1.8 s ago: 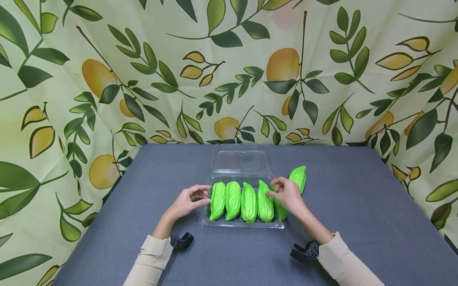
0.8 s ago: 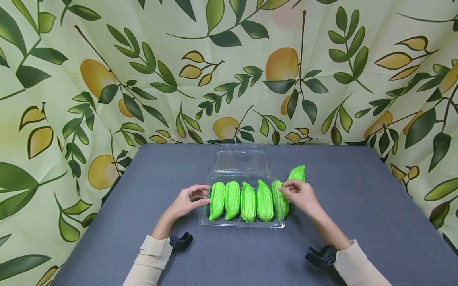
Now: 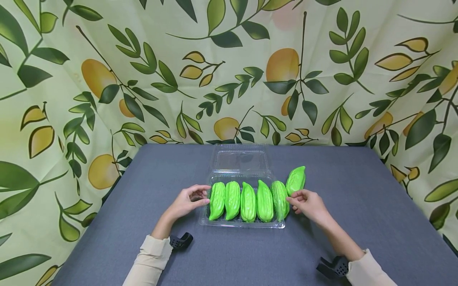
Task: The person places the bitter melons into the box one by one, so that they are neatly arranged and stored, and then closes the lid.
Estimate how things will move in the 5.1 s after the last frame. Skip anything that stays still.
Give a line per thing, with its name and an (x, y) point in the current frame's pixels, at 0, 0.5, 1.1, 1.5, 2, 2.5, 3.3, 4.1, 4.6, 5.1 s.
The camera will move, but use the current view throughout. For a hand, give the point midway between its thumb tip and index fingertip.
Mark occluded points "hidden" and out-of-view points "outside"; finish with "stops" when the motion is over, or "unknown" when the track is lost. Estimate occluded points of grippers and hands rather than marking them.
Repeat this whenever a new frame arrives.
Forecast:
green bitter melon: (281, 200) (281, 200) (280, 200) (280, 200) (281, 201) (283, 204) (287, 203) (290, 199) (289, 195) (284, 193)
right hand: (292, 201) (290, 205) (287, 206) (287, 206) (289, 207) (291, 210) (298, 208) (302, 205) (299, 201) (295, 199)

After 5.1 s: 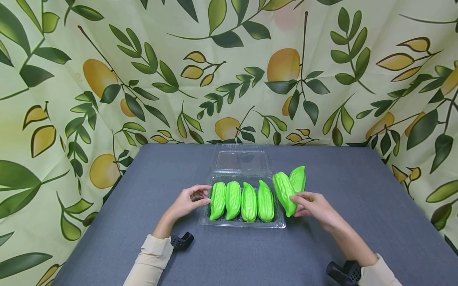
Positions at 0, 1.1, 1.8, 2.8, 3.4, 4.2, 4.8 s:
green bitter melon: (285, 193) (268, 191) (255, 191) (240, 192) (232, 193) (225, 194) (225, 194)
right hand: (296, 199) (278, 194) (264, 194) (248, 195) (240, 195) (230, 196) (230, 197)

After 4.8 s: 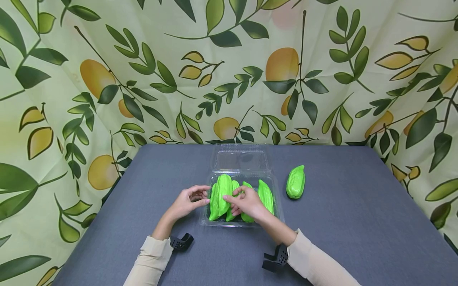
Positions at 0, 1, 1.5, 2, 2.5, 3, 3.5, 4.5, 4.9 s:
right hand: (229, 198) (244, 194) (256, 189) (273, 182) (285, 177) (301, 173) (308, 174) (310, 178) (307, 179)

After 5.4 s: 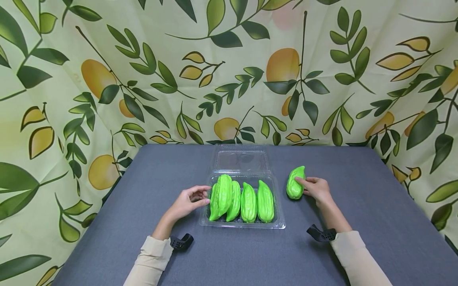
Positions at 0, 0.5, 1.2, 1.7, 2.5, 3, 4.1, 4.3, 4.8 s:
green bitter melon: (296, 183) (294, 183) (294, 183) (293, 183) (292, 184) (292, 187) (288, 188) (285, 189) (280, 192)
right hand: (305, 180) (303, 181) (303, 181) (303, 180) (301, 181) (301, 183) (295, 184) (293, 185) (288, 188)

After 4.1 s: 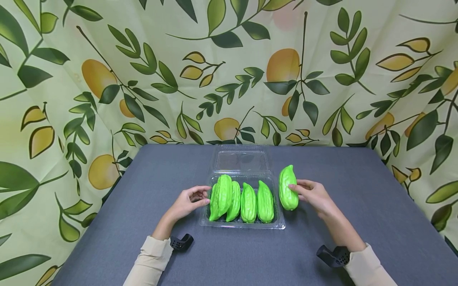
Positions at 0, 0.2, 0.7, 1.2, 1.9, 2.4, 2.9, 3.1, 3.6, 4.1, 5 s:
green bitter melon: (288, 188) (285, 189) (280, 192) (277, 193) (271, 198) (268, 200) (269, 199) (272, 199) (276, 200) stops
clear plastic clamshell box: (242, 191) (242, 191) (243, 192) (247, 192) (250, 192) (250, 192) (250, 191) (252, 192) stops
left hand: (210, 196) (210, 196) (211, 196) (216, 197) (220, 197) (220, 197) (220, 197) (221, 197) (225, 197) (218, 185) (219, 166)
right hand: (295, 184) (293, 185) (288, 188) (284, 190) (277, 193) (274, 195) (277, 193) (280, 192) (292, 181) (290, 176) (290, 166)

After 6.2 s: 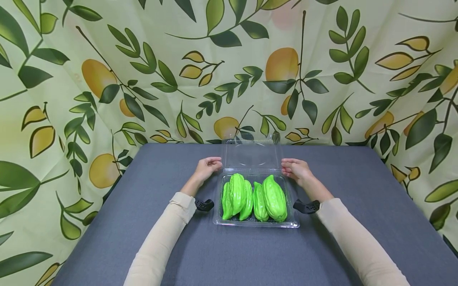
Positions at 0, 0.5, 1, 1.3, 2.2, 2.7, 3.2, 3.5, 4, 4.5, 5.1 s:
right hand: (285, 163) (287, 162) (288, 163) (288, 163) (289, 164) (290, 163) (293, 157) (294, 155) (295, 160) (295, 165) (296, 170)

